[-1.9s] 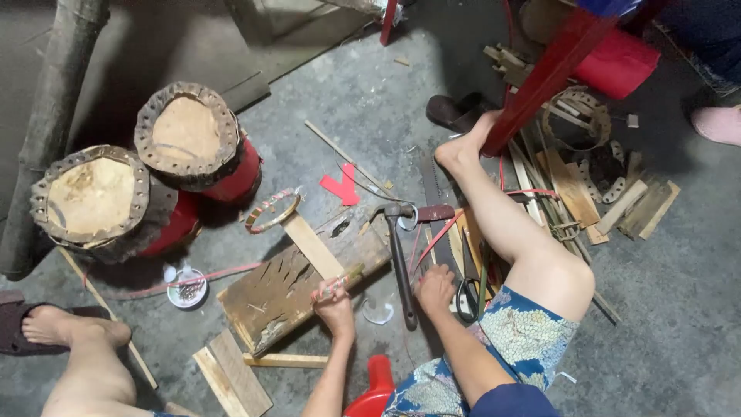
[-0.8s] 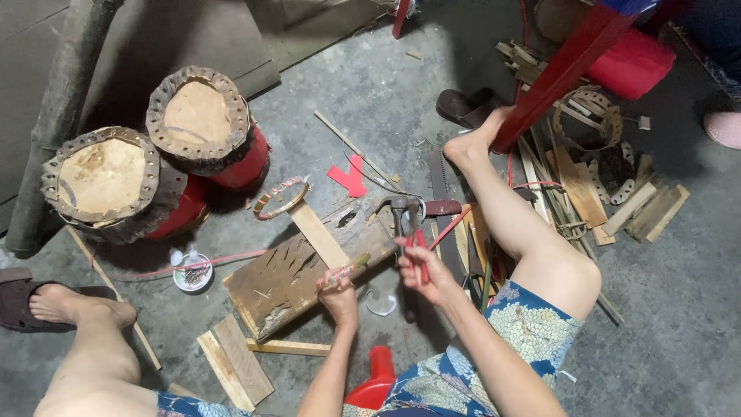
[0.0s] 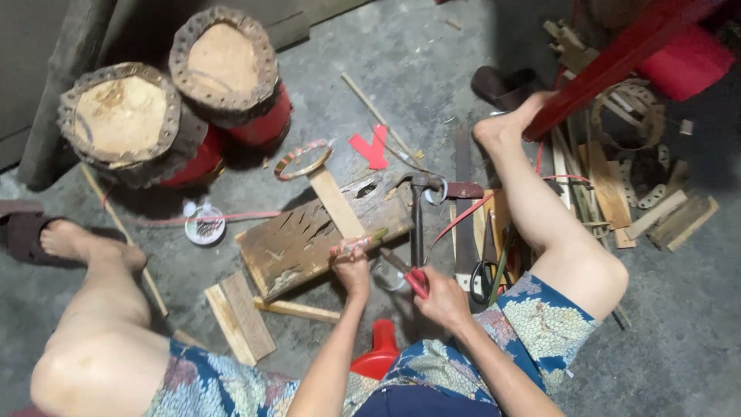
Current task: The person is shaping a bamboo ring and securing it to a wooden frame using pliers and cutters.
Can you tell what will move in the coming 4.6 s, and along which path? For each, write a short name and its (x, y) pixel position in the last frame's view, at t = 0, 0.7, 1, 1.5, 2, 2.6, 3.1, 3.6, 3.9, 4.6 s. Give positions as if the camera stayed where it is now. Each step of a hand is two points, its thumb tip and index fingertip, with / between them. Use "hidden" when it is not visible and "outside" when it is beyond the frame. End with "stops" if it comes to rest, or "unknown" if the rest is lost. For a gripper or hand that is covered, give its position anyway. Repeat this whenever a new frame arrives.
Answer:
red-handled cutting pliers: (408, 272) (380, 254) (376, 253) (376, 249) (376, 250) (373, 250) (375, 247) (376, 247) stops
left hand: (358, 248)/(358, 247) (358, 251)/(362, 244) (360, 250)/(361, 247) (360, 248)/(363, 249) (363, 246)/(361, 252) (361, 248)/(360, 251) (360, 245)/(359, 240) (354, 249)/(340, 248) (352, 240)/(348, 240) (351, 240)/(351, 238)
right hand: (417, 299)/(418, 279) (392, 274)/(393, 252) (388, 270)/(389, 249) (382, 265)/(386, 250) (388, 265)/(389, 248) (387, 266)/(390, 251) (389, 265)/(393, 250) (392, 265)/(392, 239) (391, 260)/(392, 243) (387, 259)/(389, 243)

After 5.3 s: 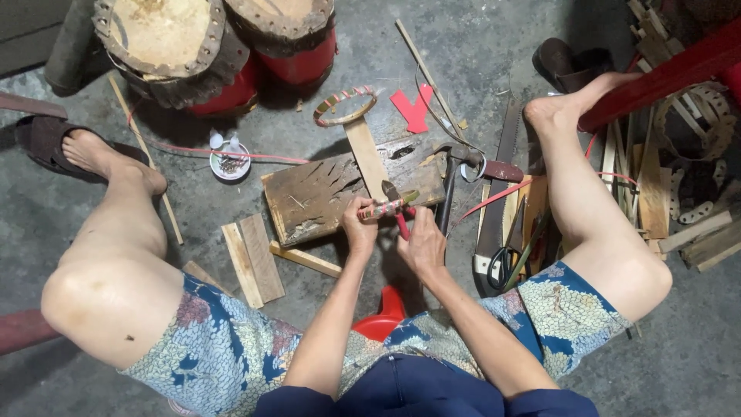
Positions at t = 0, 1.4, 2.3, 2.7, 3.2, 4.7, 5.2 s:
red-handled cutting pliers: (398, 208) (397, 219) (420, 220) (418, 219) (412, 220) (401, 226) (401, 226)
left hand: (376, 206)/(374, 201) (378, 204)/(374, 197) (372, 197)/(370, 200) (365, 183)/(360, 187) (371, 196)/(363, 193) (374, 203)/(370, 196) (376, 202)/(370, 195)
right hand: (403, 230)/(411, 215) (402, 230)/(409, 220) (420, 254)/(431, 240) (417, 249)/(427, 239) (413, 250)/(423, 238) (405, 248)/(413, 237) (403, 248)/(412, 238)

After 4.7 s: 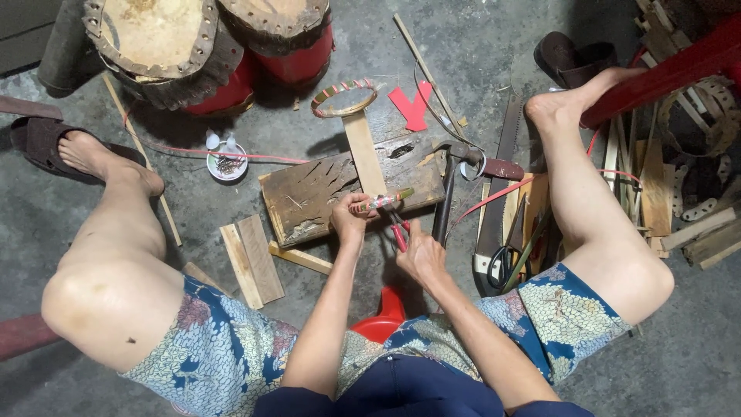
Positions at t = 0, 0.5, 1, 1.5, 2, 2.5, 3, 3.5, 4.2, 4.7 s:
red-handled cutting pliers: (397, 227) (397, 226) (397, 228) (398, 229) (400, 224) (402, 222) (387, 215) (386, 212) (416, 230) (411, 208)
left hand: (370, 204)/(365, 196) (371, 202)/(365, 196) (376, 226)/(374, 211) (381, 225)/(378, 214) (376, 222)/(376, 208) (371, 212)/(349, 209) (362, 208)/(359, 209) (364, 205)/(360, 207) (358, 197)/(353, 205) (353, 191)/(349, 191)
right hand: (401, 249)/(409, 238) (400, 249)/(408, 239) (400, 250)/(407, 240) (399, 250)/(408, 240) (400, 248)/(409, 236) (402, 242)/(412, 233) (393, 239)/(405, 221) (396, 235)/(405, 217) (420, 260)/(434, 249) (412, 235)/(426, 223)

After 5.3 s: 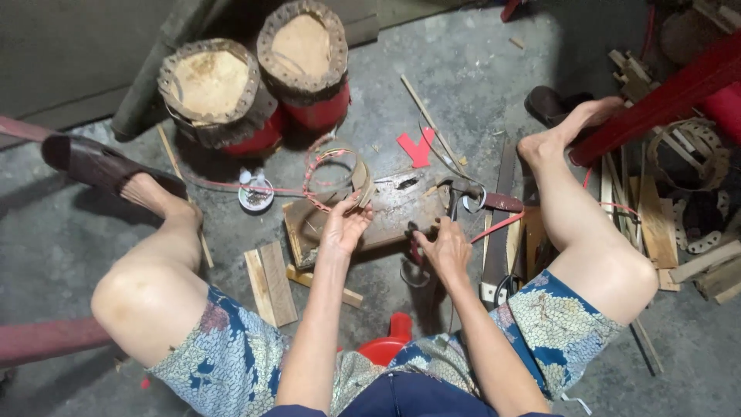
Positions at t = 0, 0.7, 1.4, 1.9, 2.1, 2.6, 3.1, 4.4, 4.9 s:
wooden slat frame with two bamboo rings: (360, 183) (383, 196) (411, 175) (409, 148) (408, 144) (403, 140) (395, 139) (427, 131) (428, 134)
red-handled cutting pliers: (417, 248) (423, 235) (430, 222) stops
flat brown wooden slat: (278, 284) (278, 284) (278, 284) (278, 284) (278, 284) (278, 284) (278, 284) (285, 233) (280, 231)
left hand: (354, 200)/(358, 191) (345, 176)/(354, 186) (386, 141)/(383, 113) (385, 105)/(386, 93) (382, 103)/(387, 88) (385, 113)/(378, 115) (407, 166)/(399, 161) (299, 242)/(278, 233) (293, 236)/(283, 239)
right hand: (417, 235)/(439, 226) (391, 205)/(387, 195) (413, 162)/(404, 161) (409, 134)/(404, 135) (407, 133)/(400, 133) (408, 149)/(402, 139) (422, 149)/(423, 136) (427, 145)/(434, 130) (428, 151)/(436, 136)

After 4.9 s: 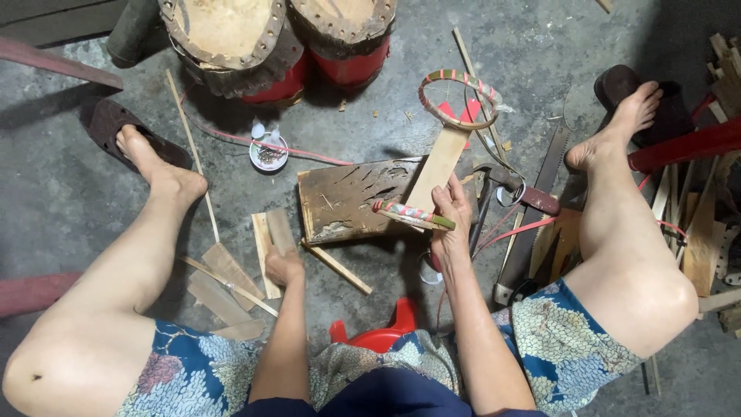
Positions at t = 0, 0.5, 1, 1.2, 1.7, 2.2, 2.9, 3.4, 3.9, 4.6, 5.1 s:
wooden slat frame with two bamboo rings: (439, 170) (433, 175) (420, 190) (421, 190) (419, 188) (420, 189) (422, 185) (422, 186) (422, 185) (415, 182) (416, 183)
flat brown wooden slat: (281, 235) (294, 193) (388, 195) (388, 195) (394, 189) (396, 190) (397, 186) (398, 187) (396, 187) (390, 184) (390, 184)
left hand: (291, 250)/(280, 252) (292, 198)/(278, 183) (378, 191)/(373, 175) (383, 193)/(378, 181) (377, 194)/(372, 174) (366, 218)/(370, 192) (380, 237)/(390, 231) (381, 240)/(391, 230) (386, 241)/(391, 230) (386, 236)/(389, 228) (388, 235)/(389, 228)
right hand: (437, 190)/(448, 172) (434, 192)/(446, 172) (425, 206)/(433, 186) (426, 206)/(433, 186) (424, 200)/(432, 181) (425, 201)/(432, 182) (426, 199)/(434, 179) (426, 200)/(433, 179) (425, 199)/(432, 180) (421, 134)/(402, 112) (424, 129)/(401, 112)

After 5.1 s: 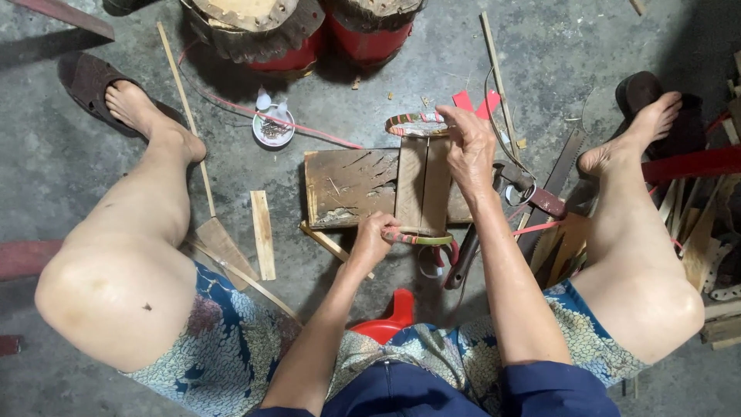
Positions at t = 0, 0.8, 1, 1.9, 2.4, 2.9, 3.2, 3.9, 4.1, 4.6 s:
wooden slat frame with two bamboo rings: (437, 185) (437, 183) (437, 183) (441, 174) (394, 175) (335, 204) (277, 189) (268, 195) (267, 200) (290, 206)
red-handled cutting pliers: (443, 251) (443, 251) (443, 251) (443, 251) (443, 251) (443, 251) (443, 251) (448, 248) (456, 244) (522, 236)
left hand: (397, 234)/(399, 227) (394, 234)/(398, 226) (395, 235)/(398, 226) (294, 199)/(294, 192) (280, 225)/(244, 227) (323, 218)/(319, 199) (115, 89)/(132, 95) (153, 96)/(166, 100) (148, 93)/(156, 98) (144, 78)/(153, 109)
right hand: (455, 130)/(436, 110) (470, 176)/(471, 164) (461, 185)/(461, 175) (441, 193)/(448, 182) (397, 196)/(401, 185) (347, 220)/(344, 206) (437, 172)/(434, 164) (445, 257)/(452, 247) (450, 254)/(458, 248) (513, 240)/(525, 244)

